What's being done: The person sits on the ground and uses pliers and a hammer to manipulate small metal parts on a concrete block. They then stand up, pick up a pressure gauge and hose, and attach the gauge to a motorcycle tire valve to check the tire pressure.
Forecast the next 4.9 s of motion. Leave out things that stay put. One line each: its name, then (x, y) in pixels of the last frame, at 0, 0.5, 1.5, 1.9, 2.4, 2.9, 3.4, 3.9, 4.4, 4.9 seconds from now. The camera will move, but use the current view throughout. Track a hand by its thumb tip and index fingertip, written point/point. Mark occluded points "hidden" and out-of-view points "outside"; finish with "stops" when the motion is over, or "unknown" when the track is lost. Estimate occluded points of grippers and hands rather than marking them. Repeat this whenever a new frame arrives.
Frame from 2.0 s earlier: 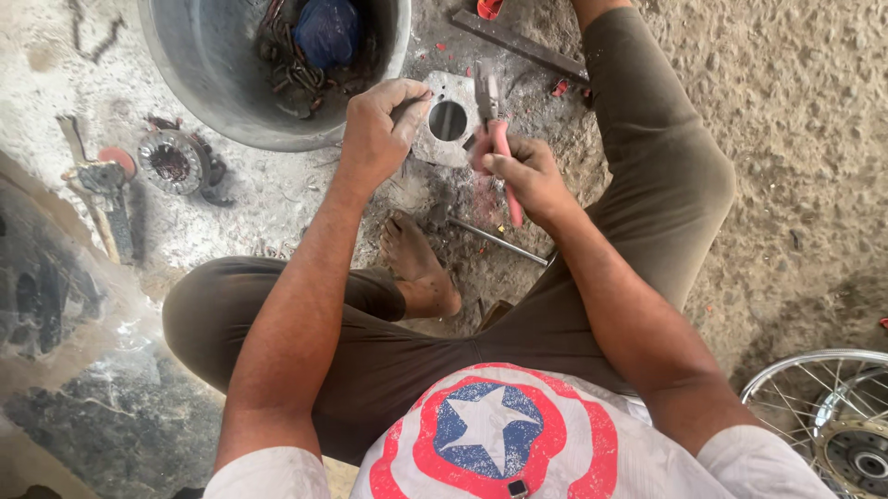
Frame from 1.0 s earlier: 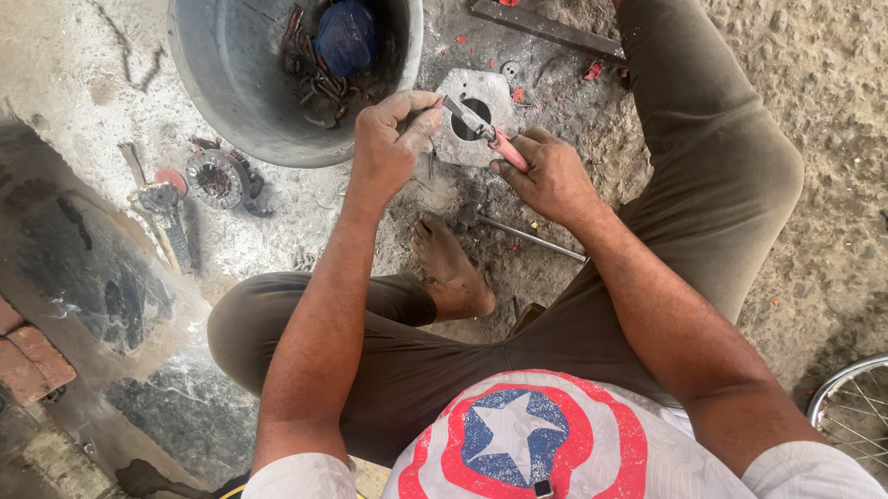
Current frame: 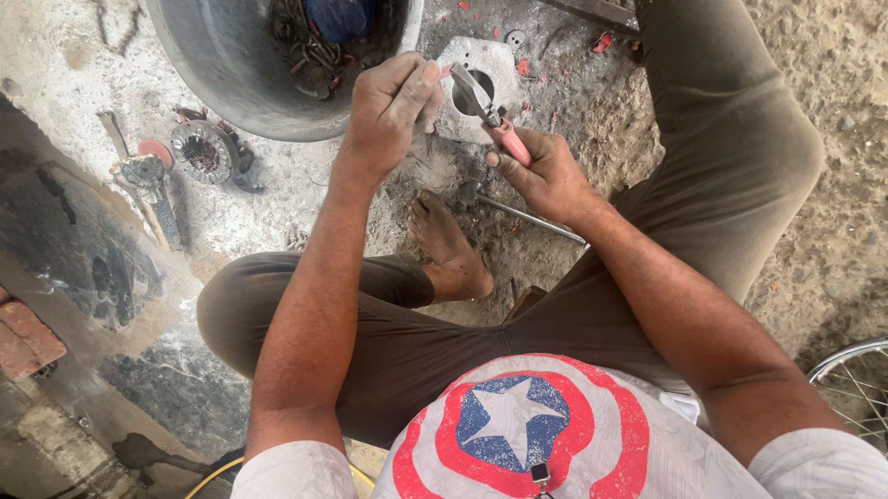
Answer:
pink-handled pliers: (495, 122) (486, 127) (483, 154) (483, 140) (494, 120) (494, 119) (484, 129) (481, 144) (488, 123) (490, 120)
small metal part with red bit: (444, 71) (440, 72) (448, 84) (433, 85) (439, 72) stops
left hand: (431, 68)/(436, 102) (432, 70)/(437, 102) (431, 81)/(440, 112) (414, 83)/(436, 92) (425, 80)/(433, 69) (435, 91)/(433, 77) (427, 81)/(424, 75) (427, 76)/(425, 75) (428, 79)/(420, 76) (434, 87)/(430, 79)
right hand: (489, 159)/(496, 152) (483, 165)/(486, 150) (488, 194)/(486, 211) (483, 181)/(481, 178) (487, 162)/(502, 165) (487, 163)/(506, 161) (482, 172)/(505, 173) (483, 184)/(483, 183) (484, 163)/(493, 151) (486, 162)/(507, 156)

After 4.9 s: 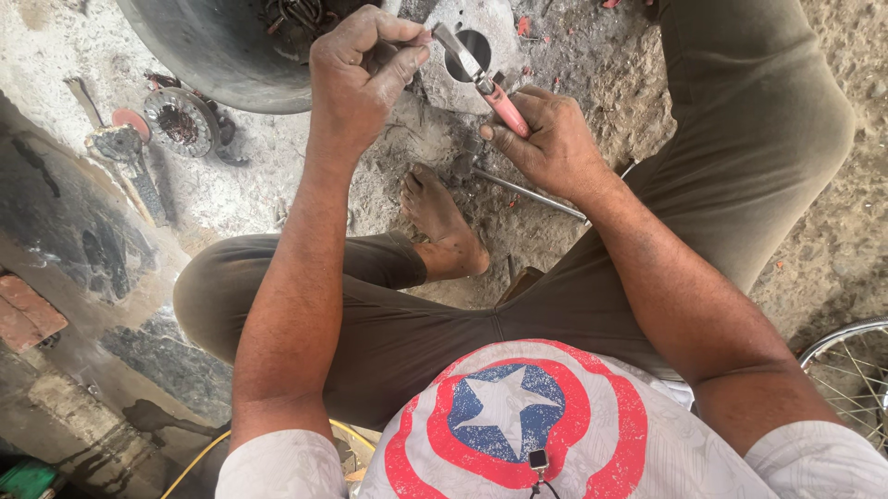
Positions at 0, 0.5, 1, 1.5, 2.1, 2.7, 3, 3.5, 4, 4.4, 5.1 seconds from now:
pink-handled pliers: (487, 87) (496, 91) (488, 88) (486, 109) (487, 112) (490, 112) (497, 108) (502, 126) (482, 124) (485, 98) (493, 100)
small metal part with red bit: (427, 35) (434, 34) (408, 30) (412, 64) (415, 69) (419, 78) (427, 71) (438, 54) (424, 59) (418, 52) (421, 66)
left hand: (423, 48)/(419, 40) (424, 46)/(426, 39) (392, 31)/(404, 38) (392, 60)/(402, 70) (396, 63)/(408, 78) (408, 68)/(413, 84) (423, 72)/(419, 72) (432, 46)/(428, 26) (435, 48)/(449, 27) (430, 46)/(434, 30) (422, 70)/(428, 53)
right hand: (483, 135)/(506, 127) (488, 134)/(494, 137) (483, 138)/(490, 141) (485, 158)/(501, 146) (487, 160)/(503, 142) (493, 158)/(516, 141) (504, 141)/(530, 137) (494, 163)/(487, 160) (478, 165)/(486, 172) (486, 144)/(510, 133) (507, 132)/(524, 114)

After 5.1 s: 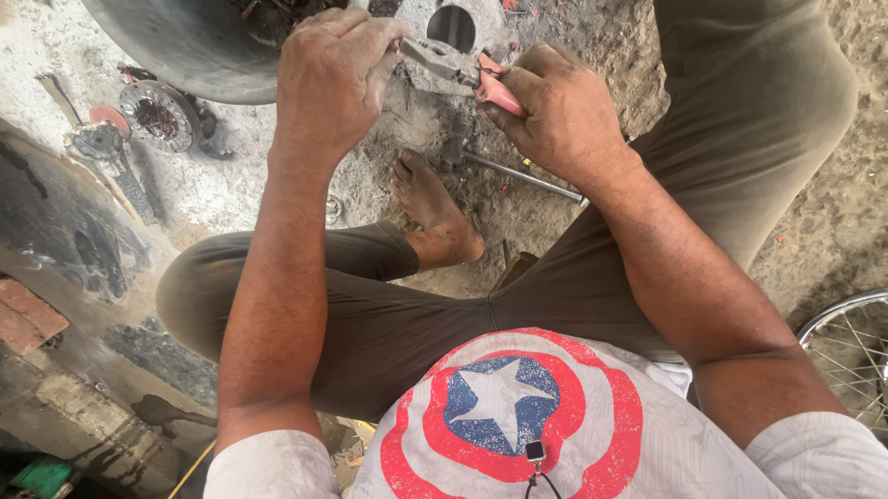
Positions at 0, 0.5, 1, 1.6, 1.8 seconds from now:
pink-handled pliers: (476, 79) (471, 101) (455, 100) (474, 79) (481, 69)
left hand: (397, 50)/(402, 31) (413, 33)/(414, 12) (400, 31)/(415, 3) (412, 29)/(416, 2) (420, 34)/(420, 7)
right hand: (492, 112)/(509, 92) (467, 148)/(477, 151) (458, 151)/(466, 148) (471, 129)/(489, 102) (470, 122)/(492, 103)

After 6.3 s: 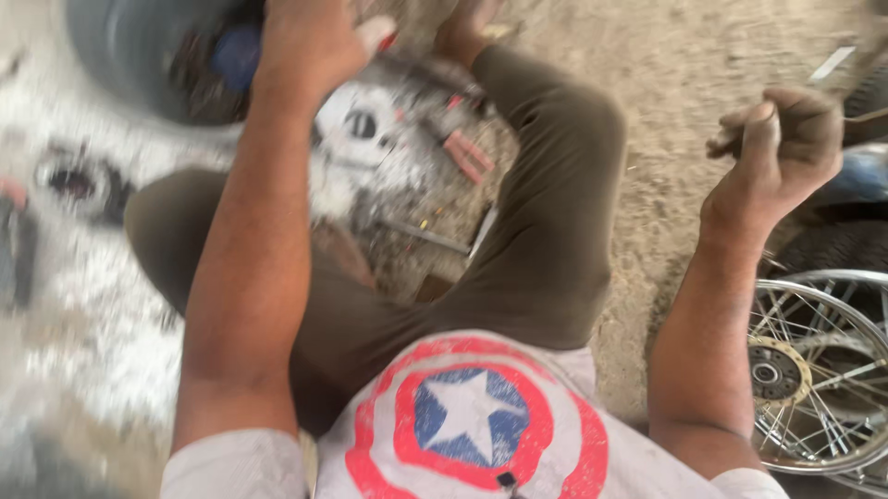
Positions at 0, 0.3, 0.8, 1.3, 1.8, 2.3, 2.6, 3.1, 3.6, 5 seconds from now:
left hand: (389, 28)/(360, 12) (397, 42)/(374, 25) (411, 133)/(407, 102) (404, 144)/(386, 117) (432, 255)/(430, 253) (381, 69)/(372, 62) outside outside outside outside
right hand: (767, 106)/(770, 105) outside (502, 117)/(499, 66) (560, 85)/(554, 57) (526, 146)/(532, 143) (714, 156)/(722, 144) (877, 301)/(871, 310) (878, 139)/(852, 163) outside outside

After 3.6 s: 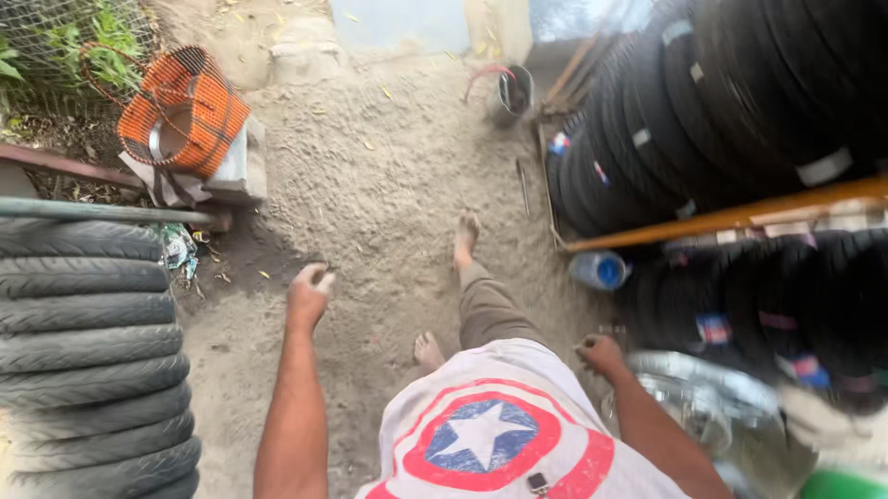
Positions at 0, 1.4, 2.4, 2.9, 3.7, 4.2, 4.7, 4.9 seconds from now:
left hand: (337, 269)/(326, 258) outside outside outside outside outside outside outside
right hand: (566, 338)/(573, 338) outside outside outside outside outside outside outside

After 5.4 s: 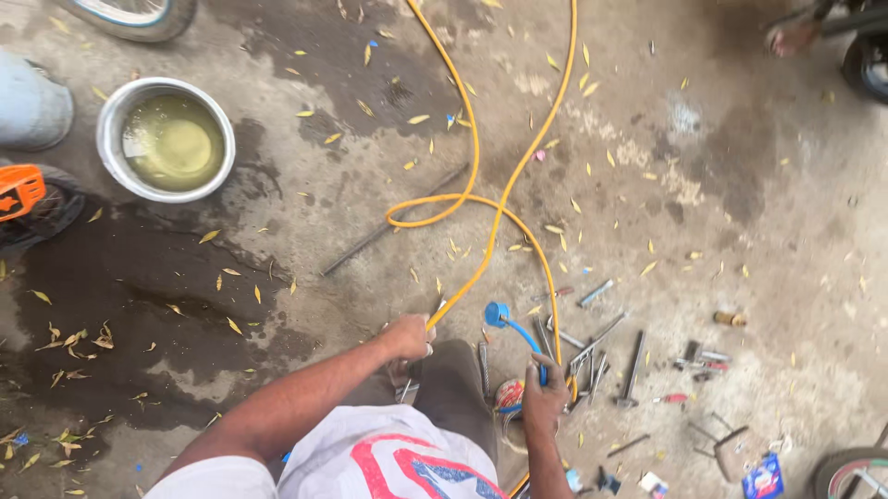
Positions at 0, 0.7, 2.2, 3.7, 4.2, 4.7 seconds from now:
pressure gauge with blue tube: (520, 331) (445, 161) outside outside outside outside
long yellow air hose: (499, 208) (443, 23) outside outside hidden hidden
left hand: (427, 345)/(420, 328) (446, 131)/(443, 111) outside outside outside outside
right hand: (528, 366)/(534, 356) (487, 139)/(498, 147) outside outside unknown

